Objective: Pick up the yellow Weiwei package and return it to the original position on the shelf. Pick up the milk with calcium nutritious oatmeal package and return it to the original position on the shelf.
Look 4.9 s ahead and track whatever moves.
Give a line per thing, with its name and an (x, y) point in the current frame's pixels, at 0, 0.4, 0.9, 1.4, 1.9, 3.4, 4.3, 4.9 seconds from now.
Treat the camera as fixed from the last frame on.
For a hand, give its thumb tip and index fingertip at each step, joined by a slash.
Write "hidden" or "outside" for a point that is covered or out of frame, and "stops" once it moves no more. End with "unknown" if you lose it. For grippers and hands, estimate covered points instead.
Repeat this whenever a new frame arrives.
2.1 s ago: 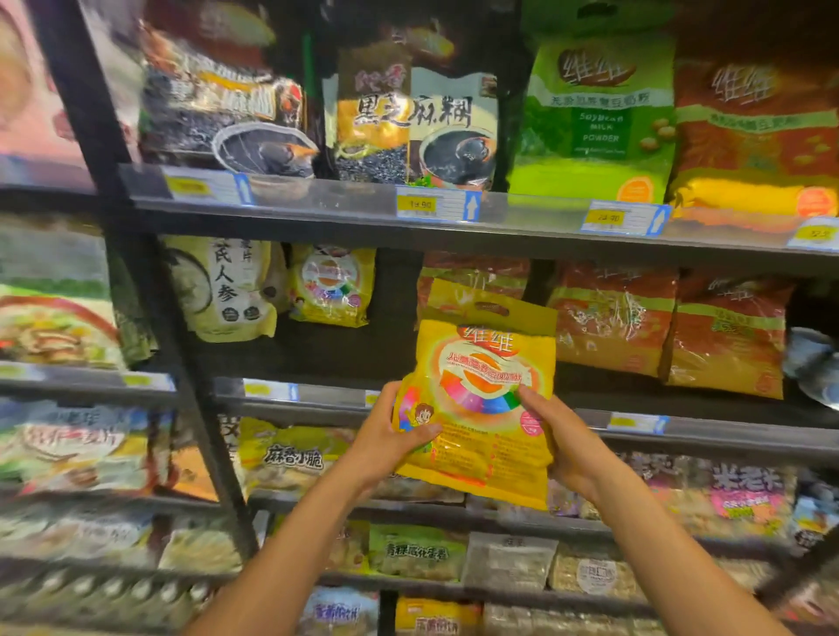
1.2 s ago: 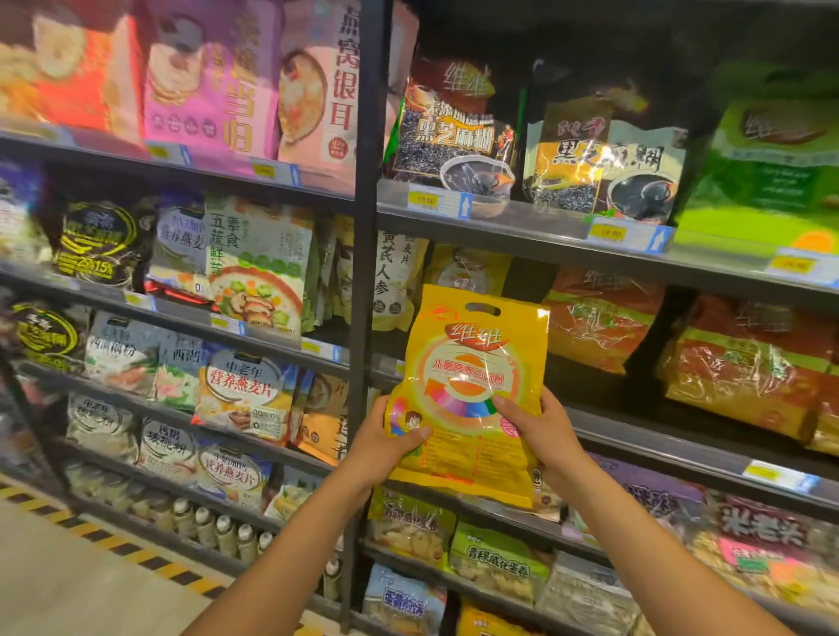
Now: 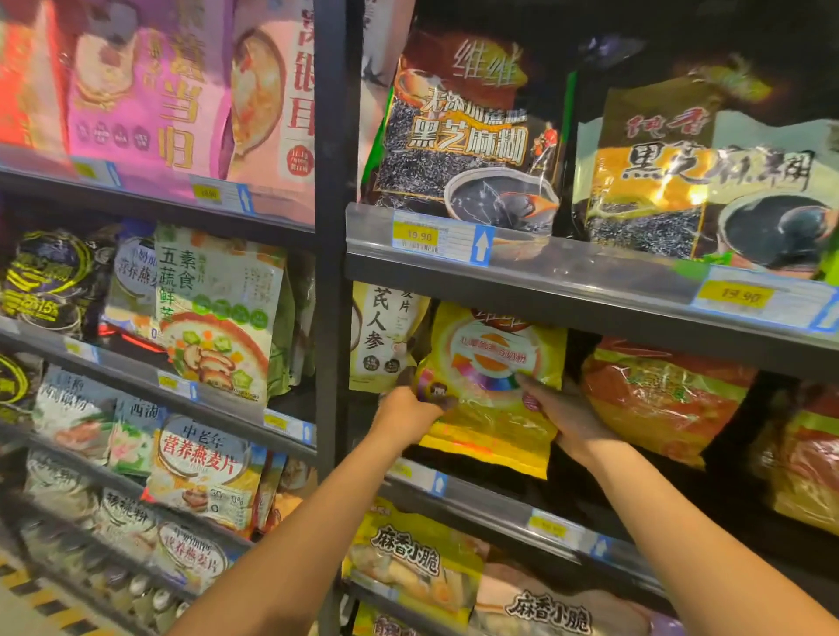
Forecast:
yellow Weiwei soy milk powder bag: (492, 387) (481, 376) (484, 370) (481, 367) (479, 367) hidden hidden hidden
left hand: (458, 397)/(427, 391) (451, 413)/(423, 387) (455, 402)/(430, 378) (448, 396)/(431, 372) (453, 426)/(430, 389) outside outside outside
right hand: (513, 373)/(520, 367) (493, 410)/(502, 391) (495, 424)/(505, 408) (492, 411)/(507, 397) (506, 431)/(543, 411) outside outside outside

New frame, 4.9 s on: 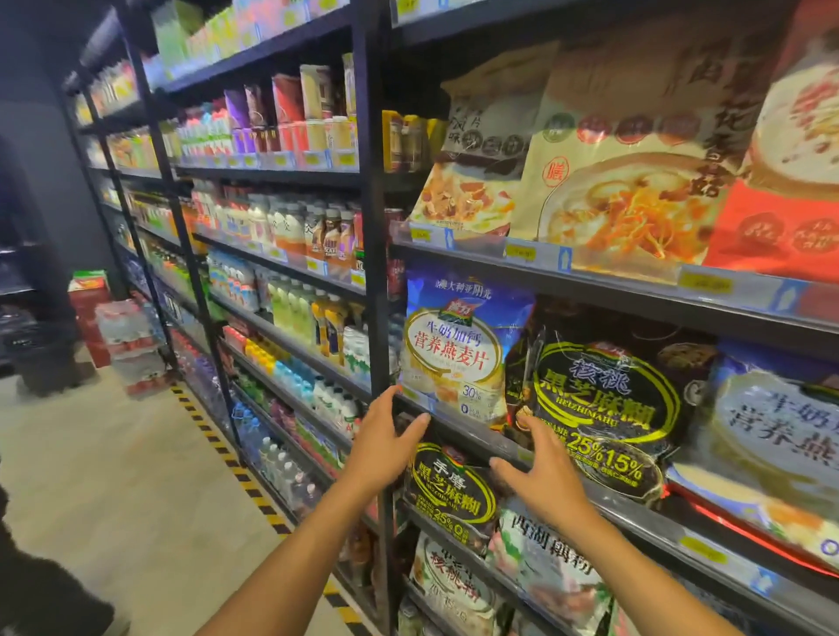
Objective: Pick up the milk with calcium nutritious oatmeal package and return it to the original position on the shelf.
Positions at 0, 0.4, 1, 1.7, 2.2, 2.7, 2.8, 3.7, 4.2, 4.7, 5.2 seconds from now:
blue milk calcium oatmeal bag: (459, 345) (458, 343) (461, 349) (466, 344) (476, 343) (481, 346) (476, 343) (454, 342) (448, 351) (461, 407) (550, 624)
left hand: (427, 413)/(400, 380) (429, 355)/(410, 342) (425, 334)/(404, 328) (428, 321)/(418, 322) (427, 315)/(423, 313) (427, 328)/(422, 316) (423, 326)/(418, 314) (414, 327)/(406, 303) (405, 329)/(403, 312) (406, 400)/(422, 394) (480, 567)/(488, 554)
right hand: (492, 458)/(517, 414) (479, 413)/(508, 383) (476, 403)/(501, 379) (481, 384)/(492, 374) (505, 375)/(514, 378) (511, 382)/(524, 381) (511, 381)/(521, 379) (503, 358)/(502, 356) (504, 364)/(497, 364) (483, 458)/(503, 461) outside

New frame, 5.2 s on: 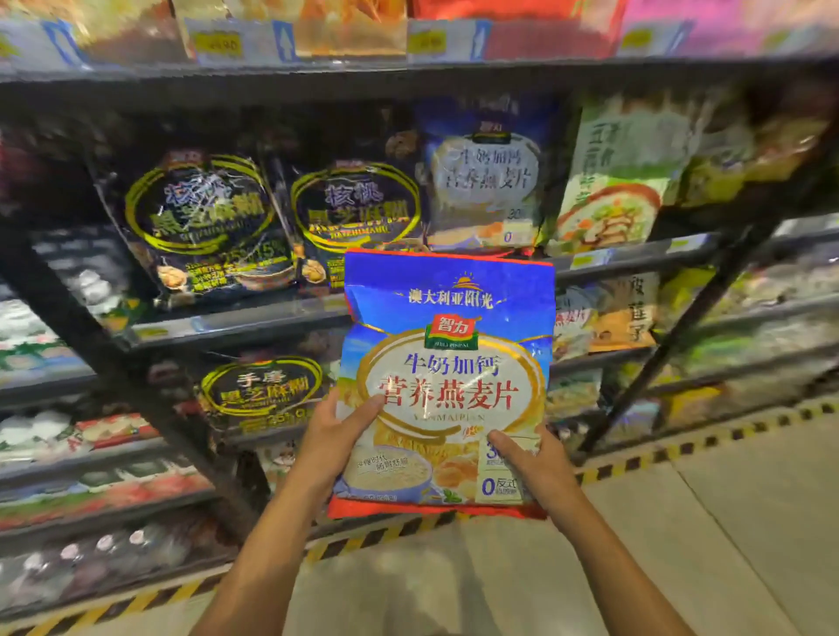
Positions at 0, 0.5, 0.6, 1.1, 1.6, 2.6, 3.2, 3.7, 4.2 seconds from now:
blue milk calcium oatmeal bag: (444, 387) (580, 455) (587, 439) (558, 327) (518, 202) (512, 204) (511, 204) (521, 198) (521, 198)
left hand: (380, 402)/(376, 388) (515, 460)/(508, 444) (523, 450)/(515, 435) (500, 333)/(490, 321) (473, 207)/(460, 199) (474, 212)/(461, 217) (476, 216)/(458, 215) (472, 240)/(433, 203) (406, 290)/(354, 250)
right hand: (492, 444)/(496, 429) (623, 508)/(628, 499) (629, 494)/(634, 484) (594, 361)/(597, 352) (546, 252)/(570, 226) (535, 238)/(561, 216) (539, 246)/(577, 219) (555, 271)/(583, 234) (498, 309)/(516, 264)

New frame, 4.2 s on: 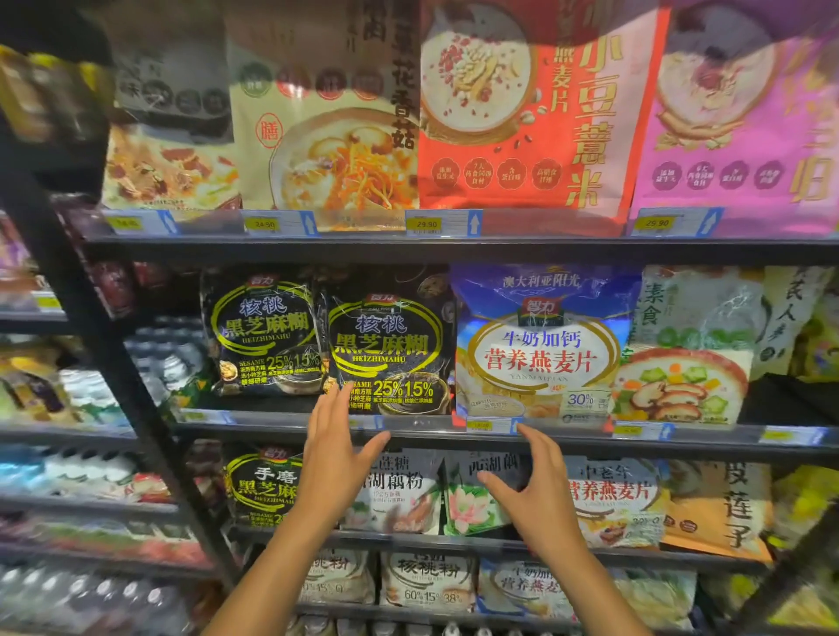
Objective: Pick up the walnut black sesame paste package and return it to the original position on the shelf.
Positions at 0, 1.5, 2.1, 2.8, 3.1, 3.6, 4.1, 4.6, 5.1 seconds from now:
black walnut sesame paste bag: (388, 345) (379, 344) (360, 334) (333, 406) (326, 448) (280, 444) (251, 360) (257, 326) (258, 350)
left hand: (387, 431)/(348, 381) (347, 376)/(322, 373) (324, 347)/(311, 341) (284, 429)/(282, 407) (261, 502)/(260, 464) (221, 505)/(219, 475) (197, 396)/(188, 376) (209, 355)/(198, 335) (223, 389)/(208, 364)
right hand: (481, 473)/(517, 423) (409, 386)/(437, 361) (403, 359)/(420, 344) (384, 404)/(409, 393) (367, 452)/(390, 431) (319, 455)/(346, 425) (260, 378)/(302, 349) (275, 354)/(292, 350) (262, 382)/(306, 358)

